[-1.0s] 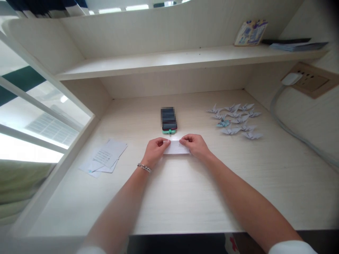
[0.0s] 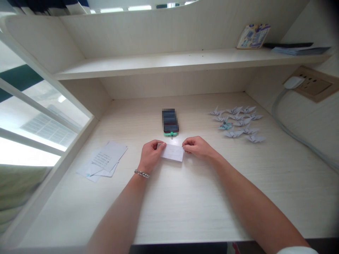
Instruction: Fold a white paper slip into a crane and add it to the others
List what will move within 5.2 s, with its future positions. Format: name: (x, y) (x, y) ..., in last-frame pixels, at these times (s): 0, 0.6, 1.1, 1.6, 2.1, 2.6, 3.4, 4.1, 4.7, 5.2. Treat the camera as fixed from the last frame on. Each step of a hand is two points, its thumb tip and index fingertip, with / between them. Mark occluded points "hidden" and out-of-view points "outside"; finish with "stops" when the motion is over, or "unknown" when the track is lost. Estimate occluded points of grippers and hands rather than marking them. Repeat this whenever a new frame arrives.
folded white paper slip: (173, 152) (175, 153) (176, 160) (181, 152) (176, 152) (171, 157) (172, 160) (173, 163) stops
left hand: (165, 144)/(165, 145) (170, 148)/(171, 149) (174, 153)/(175, 155) (165, 152)/(167, 153) (171, 149)/(172, 150) (171, 150)/(173, 152) (175, 153)/(175, 151) (175, 155)/(178, 155) stops
right hand: (186, 148)/(184, 150) (180, 144)/(179, 146) (179, 149)/(178, 150) (186, 141)/(186, 142) (184, 141)/(181, 145) (181, 151)/(179, 151) (182, 153)/(178, 151) (182, 153)/(178, 153) (181, 155)/(178, 155) (180, 156)/(178, 156)

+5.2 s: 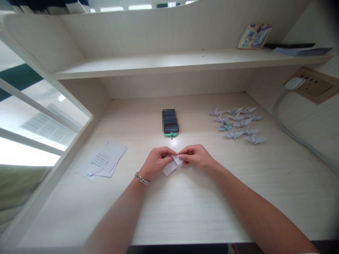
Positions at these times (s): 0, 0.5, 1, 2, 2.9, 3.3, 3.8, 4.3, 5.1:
right hand: (180, 158)/(178, 157) (180, 157)/(178, 157) (180, 158)/(178, 157) (180, 156)/(178, 155) (181, 154)/(180, 148) (180, 154)/(180, 150) (184, 147)/(182, 146) (180, 154)/(178, 153) (179, 154)/(177, 155)

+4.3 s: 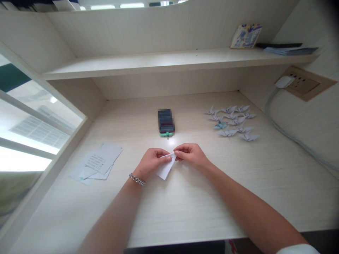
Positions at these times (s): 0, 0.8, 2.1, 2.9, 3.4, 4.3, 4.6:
left hand: (172, 158)/(172, 160) (172, 155)/(174, 153) (169, 153)/(171, 152) (171, 156)/(172, 154) (170, 154)/(171, 156) (171, 158)/(170, 161) (170, 156)/(170, 160)
right hand: (175, 153)/(174, 153) (175, 154)/(173, 155) (175, 155)/(173, 154) (175, 155)/(172, 154) (174, 155)/(172, 154) (175, 156)/(173, 155) (179, 148)/(176, 147)

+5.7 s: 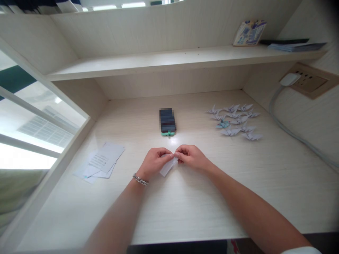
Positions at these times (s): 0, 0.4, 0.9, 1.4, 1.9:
folded white paper slip: (169, 165) (169, 161) (169, 158) (165, 155) (166, 154)
left hand: (174, 155)/(174, 159) (171, 152)/(171, 156) (170, 150)/(170, 152) (165, 148)/(165, 149) (168, 148)/(167, 145)

